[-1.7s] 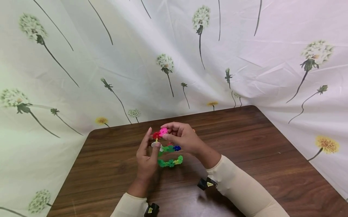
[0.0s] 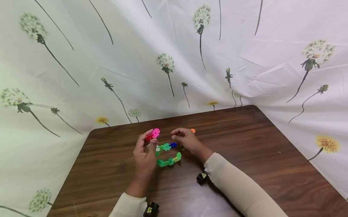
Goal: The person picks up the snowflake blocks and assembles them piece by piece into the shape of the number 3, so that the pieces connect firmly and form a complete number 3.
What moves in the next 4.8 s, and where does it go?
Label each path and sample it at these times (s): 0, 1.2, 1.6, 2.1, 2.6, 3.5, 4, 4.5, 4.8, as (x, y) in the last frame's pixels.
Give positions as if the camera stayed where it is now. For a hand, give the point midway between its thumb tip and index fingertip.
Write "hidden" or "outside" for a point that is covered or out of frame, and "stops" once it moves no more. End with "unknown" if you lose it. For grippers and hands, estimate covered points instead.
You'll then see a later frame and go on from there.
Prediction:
red snowflake block: (171, 144) (171, 144) (172, 144) (173, 143) (175, 143) (169, 125) (164, 129) (163, 131) (163, 132)
right hand: (165, 135) (165, 146) (165, 147) (165, 148) (165, 145) (163, 126) (158, 130) stops

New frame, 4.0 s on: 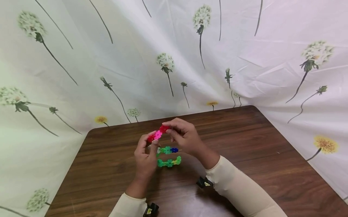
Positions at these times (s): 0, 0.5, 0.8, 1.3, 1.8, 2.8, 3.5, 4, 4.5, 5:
left hand: (150, 136) (151, 137) (151, 137) (151, 137) (151, 137) (151, 132) (156, 127) stops
right hand: (158, 130) (157, 131) (157, 131) (157, 131) (157, 132) (158, 130) (161, 126) (175, 126) (180, 133) (182, 138)

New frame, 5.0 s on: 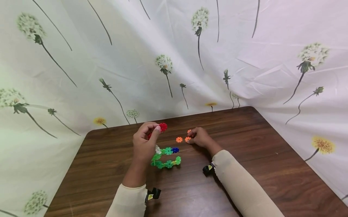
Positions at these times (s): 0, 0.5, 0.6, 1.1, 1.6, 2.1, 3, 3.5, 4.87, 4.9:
orange snowflake block: (188, 139) (189, 138) (188, 138) (183, 130) (175, 125) (174, 124) (170, 127) (169, 128) (166, 126) (166, 125)
right hand: (181, 140) (182, 139) (181, 138) (176, 129) (168, 125) (167, 124) (163, 127) (163, 127) (176, 118) (176, 119)

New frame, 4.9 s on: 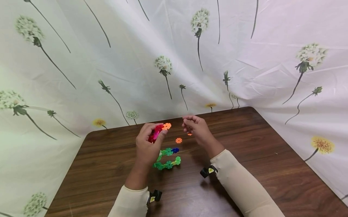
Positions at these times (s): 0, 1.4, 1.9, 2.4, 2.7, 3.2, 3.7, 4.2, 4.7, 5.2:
orange snowflake block: (179, 140) (179, 140) (179, 140) (180, 140) (179, 136) (180, 121) (178, 121) (176, 124) stops
right hand: (176, 120) (172, 138) (171, 140) (173, 141) (171, 135) (172, 120) (169, 120) (167, 123) (166, 124) (172, 119)

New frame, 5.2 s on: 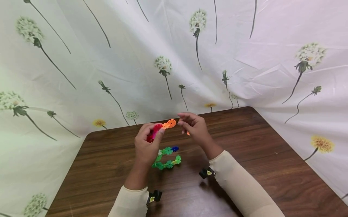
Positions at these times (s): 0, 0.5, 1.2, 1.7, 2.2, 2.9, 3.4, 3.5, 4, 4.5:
orange snowflake block: (188, 133) (188, 133) (188, 133) (190, 133) (193, 134) (184, 127) (177, 131) stops
left hand: (156, 128) (155, 127) (152, 126) (153, 127) (150, 126) (148, 126) (150, 127) stops
right hand: (171, 119) (182, 124) (183, 130) (183, 135) (183, 134) (173, 128) (167, 131) stops

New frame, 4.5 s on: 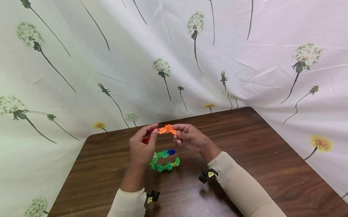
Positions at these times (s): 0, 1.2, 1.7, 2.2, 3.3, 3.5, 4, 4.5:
right hand: (167, 131) (165, 131) (164, 129) (162, 129) (164, 129) (166, 134) (167, 150) (169, 150)

